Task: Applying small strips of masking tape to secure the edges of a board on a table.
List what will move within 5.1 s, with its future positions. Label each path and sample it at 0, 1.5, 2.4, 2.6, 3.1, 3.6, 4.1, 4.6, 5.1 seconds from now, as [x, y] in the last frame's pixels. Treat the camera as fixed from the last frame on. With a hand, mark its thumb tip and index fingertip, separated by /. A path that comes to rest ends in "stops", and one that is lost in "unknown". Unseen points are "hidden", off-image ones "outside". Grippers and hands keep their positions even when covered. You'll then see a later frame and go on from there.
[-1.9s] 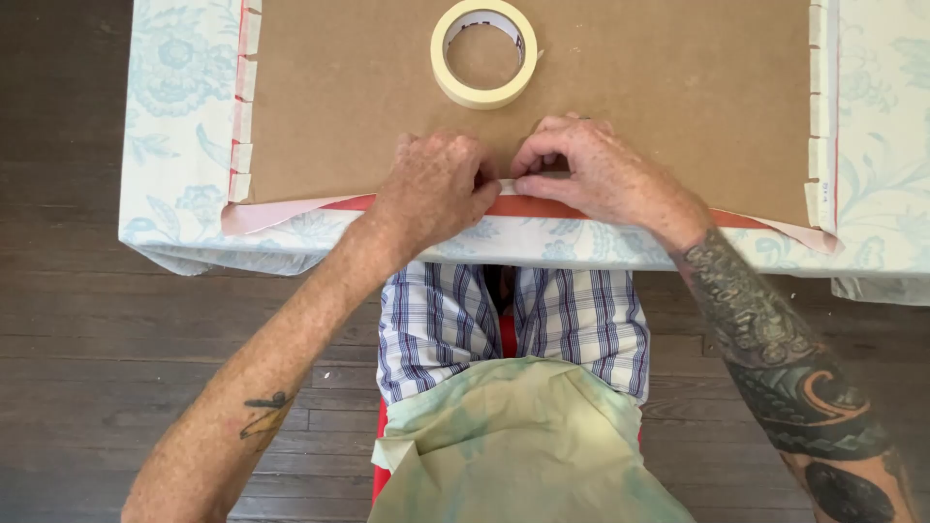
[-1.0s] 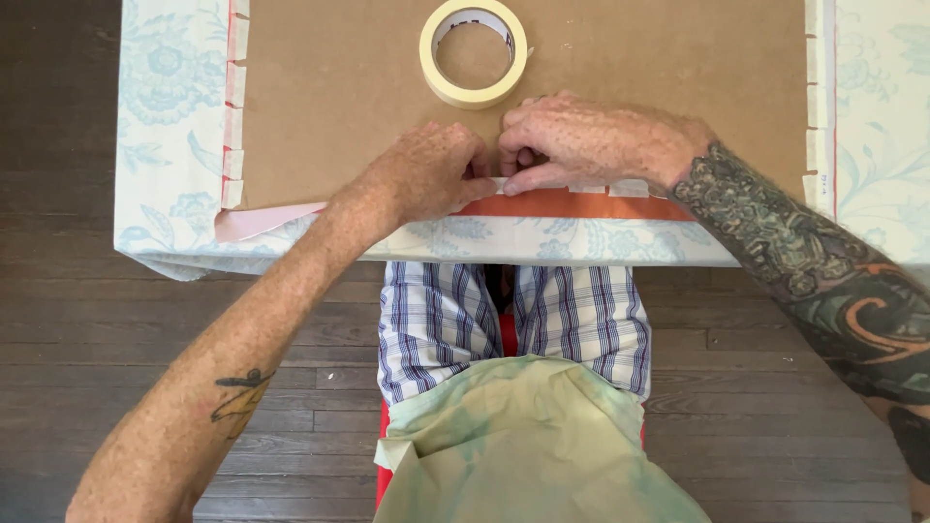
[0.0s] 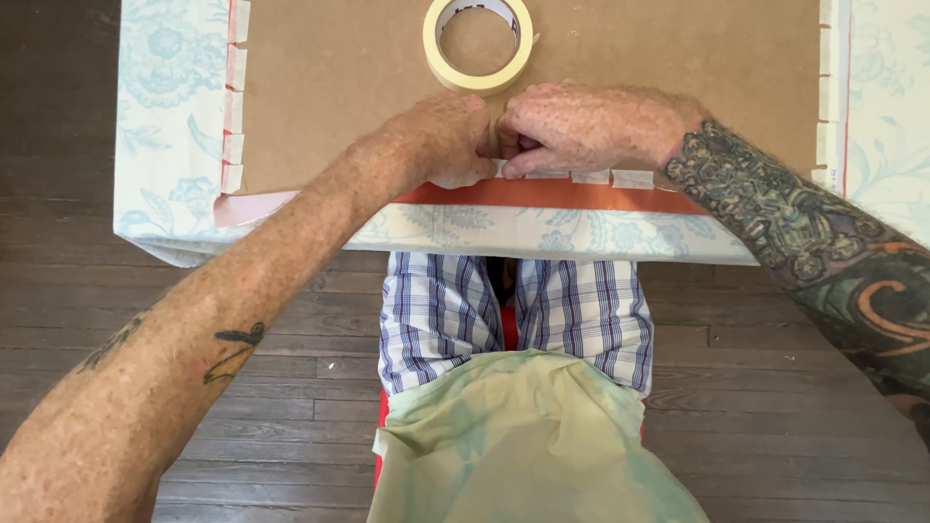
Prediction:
left hand: [483, 169]/[456, 172] [490, 188]/[448, 177] [493, 186]/[457, 180] [489, 187]/[456, 177] [488, 186]/[454, 175] [484, 185]/[447, 176] [486, 177]/[451, 176] [490, 178]/[453, 177] [464, 147]/[464, 149]
right hand: [504, 174]/[530, 171] [511, 182]/[525, 158] [524, 168]/[532, 182] [509, 178]/[523, 184] [512, 174]/[533, 182] [508, 164]/[522, 172] [507, 168]/[523, 174] [530, 168]/[549, 176] [559, 193]/[533, 166]

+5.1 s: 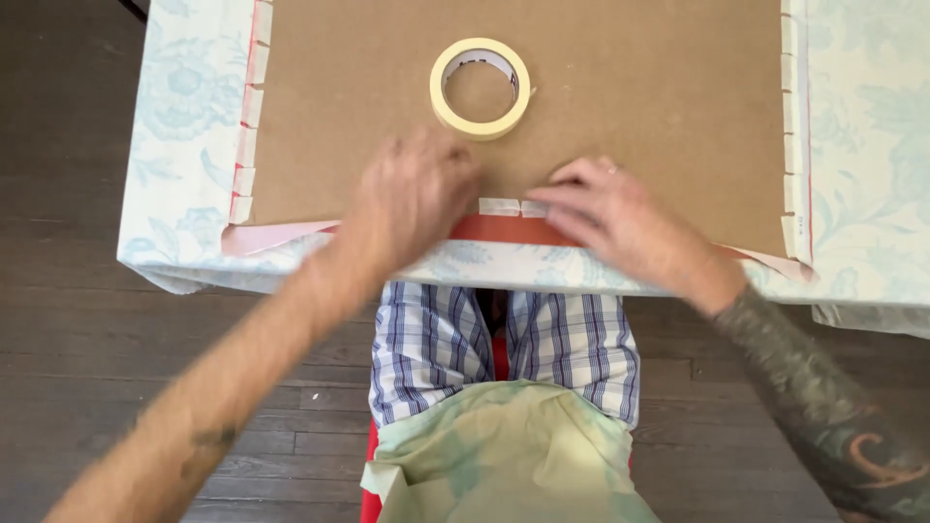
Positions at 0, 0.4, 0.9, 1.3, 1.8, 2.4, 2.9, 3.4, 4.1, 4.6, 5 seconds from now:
masking tape roll: [480, 89] [480, 89] [474, 81] [498, 99] [512, 95] [507, 72] [497, 89] stops
masking tape strip: hidden hidden hidden [569, 130] [588, 122] [577, 170] [458, 208] [464, 210] [455, 210] stops
left hand: [462, 182]/[461, 184] [487, 257]/[479, 200] [491, 135]/[514, 88] [542, 143]/[554, 125] [563, 118]/[556, 117] [550, 108]/[583, 49] [470, 232]/[455, 190] [455, 208]/[458, 199] [447, 209]/[444, 205] stops
right hand: [549, 227]/[525, 201] [540, 225]/[507, 210] [522, 100]/[528, 44] [588, 140]/[578, 108] [574, 126]/[579, 117] [563, 184]/[571, 155] [457, 216]/[457, 177] [458, 212]/[457, 200] [457, 214]/[472, 178] [457, 218]/[472, 176] [460, 221]/[470, 177]

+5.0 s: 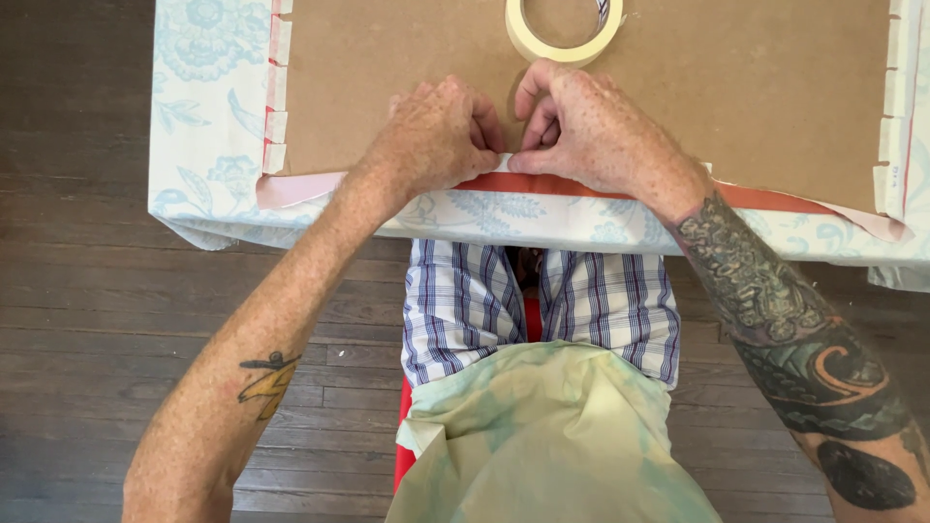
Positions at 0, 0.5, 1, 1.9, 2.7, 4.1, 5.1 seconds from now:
left hand: [492, 158]/[498, 161] [492, 161]/[497, 159] [505, 158]/[495, 169] [503, 167]/[498, 166] [488, 160]/[478, 159] [486, 168]/[467, 158] [484, 173]/[445, 158]
right hand: [512, 173]/[526, 123] [527, 168]/[521, 130] [536, 153]/[511, 137] [514, 172]/[538, 164] [506, 161]/[521, 152] [505, 166]/[525, 148] [513, 175]/[527, 146]

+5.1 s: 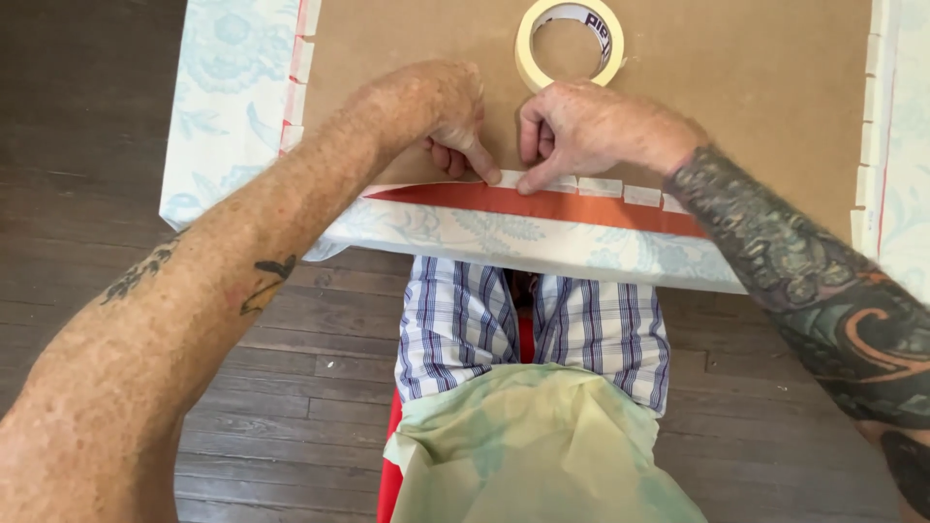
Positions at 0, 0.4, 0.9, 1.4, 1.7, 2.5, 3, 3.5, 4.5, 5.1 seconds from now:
brown board: [625, 77] [625, 77] [625, 77] [625, 77] [625, 77] [625, 77] [625, 77] [625, 77] [623, 39] [663, 46]
orange-red fabric: [564, 208] [559, 204] [561, 206] [557, 207] [558, 209] [567, 209] [566, 214] [570, 211] [583, 213] [618, 213]
left hand: [492, 192]/[455, 175] [489, 190]/[456, 171] [489, 188]/[458, 170] [494, 187]/[462, 174] [487, 183]/[464, 172] [356, 249]/[354, 180] [277, 192]/[281, 170] [304, 241]/[303, 207] [283, 155]/[275, 134] [345, 154]/[328, 138]
right hand: [520, 195]/[535, 169] [558, 165]/[556, 174] [532, 174]/[542, 187] [515, 181]/[533, 194] [489, 179]/[502, 189] [627, 193]/[604, 189] [728, 247]/[709, 241] [738, 255]/[720, 251] [859, 230]/[872, 202] [924, 204]/outside

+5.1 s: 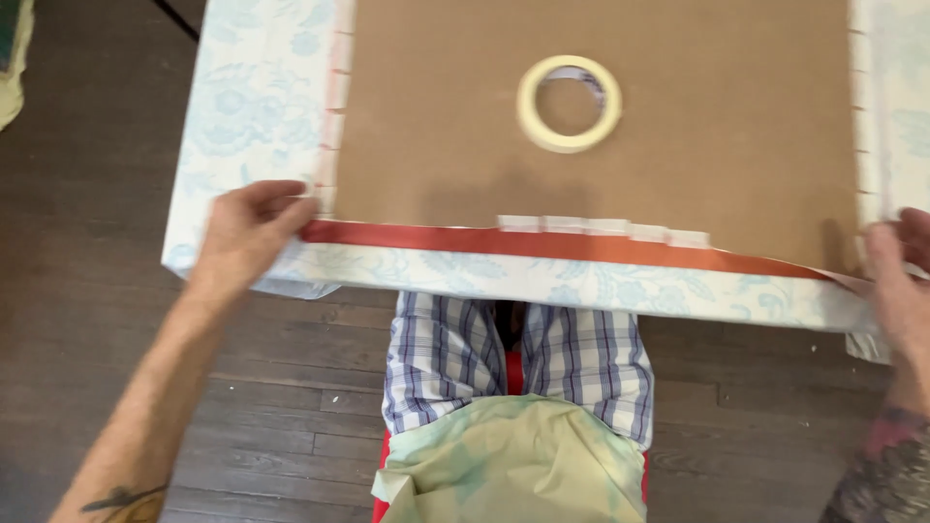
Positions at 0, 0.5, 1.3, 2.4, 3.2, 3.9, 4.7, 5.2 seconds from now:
masking tape roll: [568, 103] [568, 103] [568, 103] [590, 128] [624, 126] [582, 116] stops
brown board: [599, 99] [623, 154] stops
orange-red fabric: [581, 247] [615, 244] [619, 250] [582, 249] stops
masking tape strip: hidden hidden hidden [672, 164] [687, 143] [570, 237] [522, 224] [510, 231]
left hand: [317, 203]/[307, 190] [374, 248]/[363, 232] [376, 240]/[375, 240] [644, 162]/[661, 149] [672, 128]/[668, 128] [532, 180]/[546, 167] [516, 226]/[510, 217] [499, 223]/[494, 230]
right hand: [879, 230]/[900, 213] [848, 216]/[868, 186] [693, 174]/[697, 152] [695, 177]/[696, 142] [680, 140]/[681, 136] [561, 258]/[553, 215] [524, 229]/[526, 219] [516, 232]/[529, 202]

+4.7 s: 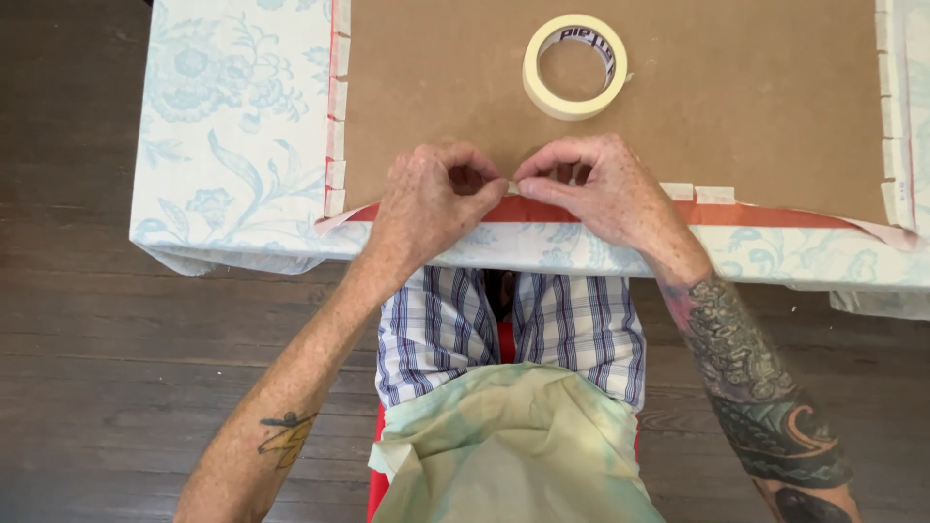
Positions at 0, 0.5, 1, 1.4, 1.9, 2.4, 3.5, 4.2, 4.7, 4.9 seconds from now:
orange-red fabric: [559, 212] [559, 212] [559, 212] [559, 212] [559, 212] [546, 215] [592, 210] stops
left hand: [506, 190]/[500, 181] [489, 189]/[483, 196] [484, 192]/[485, 198] [497, 197]/[484, 200] [499, 198]/[487, 199] [494, 201]/[497, 197] [491, 189]/[463, 208] [480, 193]/[460, 182] [480, 199]/[458, 186] [486, 202]/[450, 187]

